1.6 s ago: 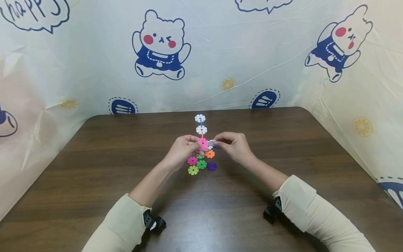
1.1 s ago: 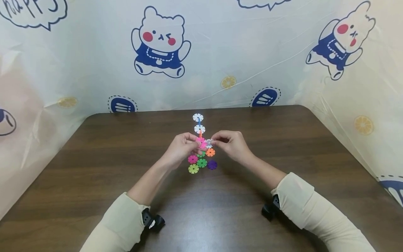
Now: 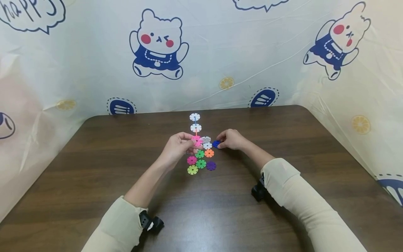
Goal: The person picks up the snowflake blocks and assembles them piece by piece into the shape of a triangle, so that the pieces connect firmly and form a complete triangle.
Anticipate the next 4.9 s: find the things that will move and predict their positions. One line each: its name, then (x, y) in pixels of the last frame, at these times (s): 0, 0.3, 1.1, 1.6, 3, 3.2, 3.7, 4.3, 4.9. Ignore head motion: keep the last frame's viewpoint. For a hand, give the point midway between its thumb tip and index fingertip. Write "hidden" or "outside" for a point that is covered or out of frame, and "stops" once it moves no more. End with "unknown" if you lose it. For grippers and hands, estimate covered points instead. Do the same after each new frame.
snowflake block chain: (196, 129) (198, 130) (194, 128) (194, 129) (198, 130) (196, 129) (190, 126) stops
white snowflake block: (206, 140) (207, 141) (203, 138) (203, 139) (205, 142) (203, 140) (198, 136) stops
dark blue snowflake block: (216, 144) (217, 143) (213, 141) (215, 142) (212, 143) (211, 142) (206, 137) stops
left hand: (189, 141) (190, 141) (187, 138) (187, 139) (189, 141) (187, 140) (182, 136) stops
right hand: (211, 144) (212, 143) (212, 141) (213, 142) (208, 142) (207, 140) (204, 145) (203, 151) (203, 154)

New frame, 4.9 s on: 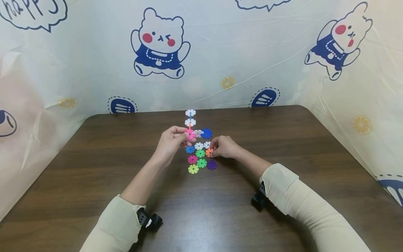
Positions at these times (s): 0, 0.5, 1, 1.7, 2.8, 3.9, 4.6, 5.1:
snowflake block chain: (190, 124) (189, 125) (188, 126) (189, 126) (189, 128) (191, 124) (188, 126) (183, 117)
white snowflake block: (198, 134) (197, 134) (196, 135) (197, 135) (197, 137) (198, 132) (194, 136) (190, 134)
dark blue snowflake block: (207, 134) (205, 134) (204, 135) (206, 136) (206, 137) (207, 132) (202, 136) (197, 133)
orange snowflake block: (210, 153) (211, 150) (214, 138) (216, 136) (214, 136) (214, 132) (210, 134) (206, 132)
left hand: (183, 133) (182, 134) (180, 134) (182, 135) (183, 138) (177, 126) (197, 136) (194, 135)
right hand: (204, 153) (207, 148) (212, 138) (213, 137) (210, 136) (212, 132) (207, 135) (205, 136)

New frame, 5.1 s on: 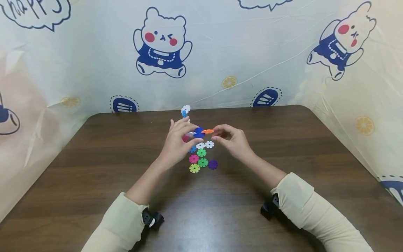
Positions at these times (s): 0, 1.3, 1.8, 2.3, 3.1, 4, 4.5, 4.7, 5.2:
snowflake block chain: (185, 116) (182, 121) (183, 123) (185, 126) (182, 122) (180, 122) (178, 121) stops
purple snowflake block: (213, 165) (217, 162) (219, 141) (219, 132) (217, 134) (213, 133) (210, 130) stops
right hand: (206, 135) (212, 161) (218, 141) (217, 134) (213, 135) (210, 131) (206, 137) (205, 140) (204, 145)

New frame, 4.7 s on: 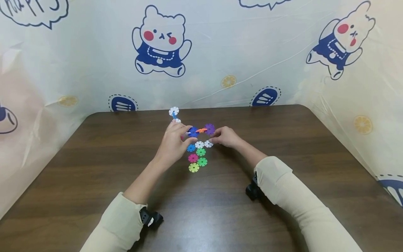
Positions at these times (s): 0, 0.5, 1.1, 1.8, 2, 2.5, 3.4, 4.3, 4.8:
white snowflake block: (208, 143) (208, 144) (210, 144) (217, 132) (218, 131) (217, 133) (215, 133) stops
right hand: (204, 139) (203, 144) (206, 141) (215, 132) (217, 131) (215, 133) (214, 133) stops

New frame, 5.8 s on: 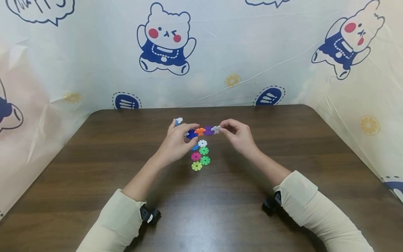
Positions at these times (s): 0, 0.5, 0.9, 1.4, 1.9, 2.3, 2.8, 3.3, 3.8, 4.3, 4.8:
snowflake block chain: (178, 122) (174, 122) (170, 119) (169, 118) (170, 119) (169, 119) (170, 119) (171, 119) (167, 118) (166, 115) (164, 113)
dark blue snowflake block: (192, 134) (187, 134) (182, 132) (180, 130) (181, 130) (179, 131) (181, 131) (182, 132) (183, 133) hidden hidden
orange snowflake block: (200, 132) (196, 131) (192, 128) (190, 125) (190, 126) (190, 126) (190, 127) (192, 127) (192, 128) (193, 131) hidden
purple snowflake block: (208, 131) (204, 132) (201, 128) (198, 125) (199, 125) (198, 125) (198, 126) (200, 128) (201, 127) (200, 129) (199, 131)
white snowflake block: (216, 130) (212, 131) (209, 127) (207, 123) (208, 123) (207, 124) (207, 124) (209, 125) (209, 126) (208, 128) (206, 130)
green snowflake block: (205, 160) (205, 160) (205, 160) (205, 160) (205, 160) (208, 150) (216, 130) (220, 123) (218, 126) (217, 127) (215, 128)
left hand: (193, 133) (193, 133) (189, 129) (187, 127) (187, 129) (185, 130) (187, 128) (188, 129) (189, 129) stops
right hand: (214, 129) (210, 131) (203, 138) (200, 160) (200, 161) (204, 151) (213, 131) (216, 124) (214, 126) stops

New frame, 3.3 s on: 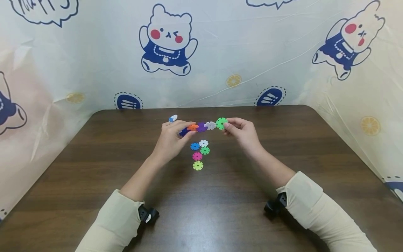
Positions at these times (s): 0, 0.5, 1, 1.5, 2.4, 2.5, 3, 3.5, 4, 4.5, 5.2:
snowflake block chain: (173, 119) (169, 118) (168, 115) (166, 113) (166, 114) (167, 116) (167, 113) (173, 121) (172, 126) (164, 124) (159, 124)
white snowflake block: hidden hidden hidden hidden hidden hidden hidden (184, 133) (185, 140) (174, 135) (169, 134)
dark blue snowflake block: (184, 132) (185, 132) hidden hidden hidden hidden (188, 129) (192, 130) (193, 136) (182, 133) (176, 130)
orange snowflake block: (193, 127) (194, 128) (194, 130) hidden hidden hidden (196, 128) (201, 128) (201, 134) (191, 132) (184, 128)
purple snowflake block: (201, 127) (202, 127) (201, 129) (200, 130) (202, 130) (203, 128) (204, 126) (209, 125) (210, 131) (198, 131) (190, 126)
white snowflake block: (210, 125) (210, 126) (209, 128) (208, 130) (209, 128) (211, 126) (212, 124) (217, 123) (217, 129) (205, 130) (196, 125)
green snowflake block: (222, 123) (219, 126) (219, 126) (216, 128) (218, 127) (219, 126) (222, 123) (226, 122) (225, 127) (211, 129) (200, 123)
left hand: (190, 129) (190, 129) (191, 131) (191, 132) (192, 132) (193, 132) (186, 121) (154, 106) (157, 106) (152, 104) (147, 105)
right hand: (217, 123) (215, 126) (215, 125) (213, 127) (214, 127) (215, 125) (217, 122) (221, 121) (221, 126) (211, 135) (199, 144)

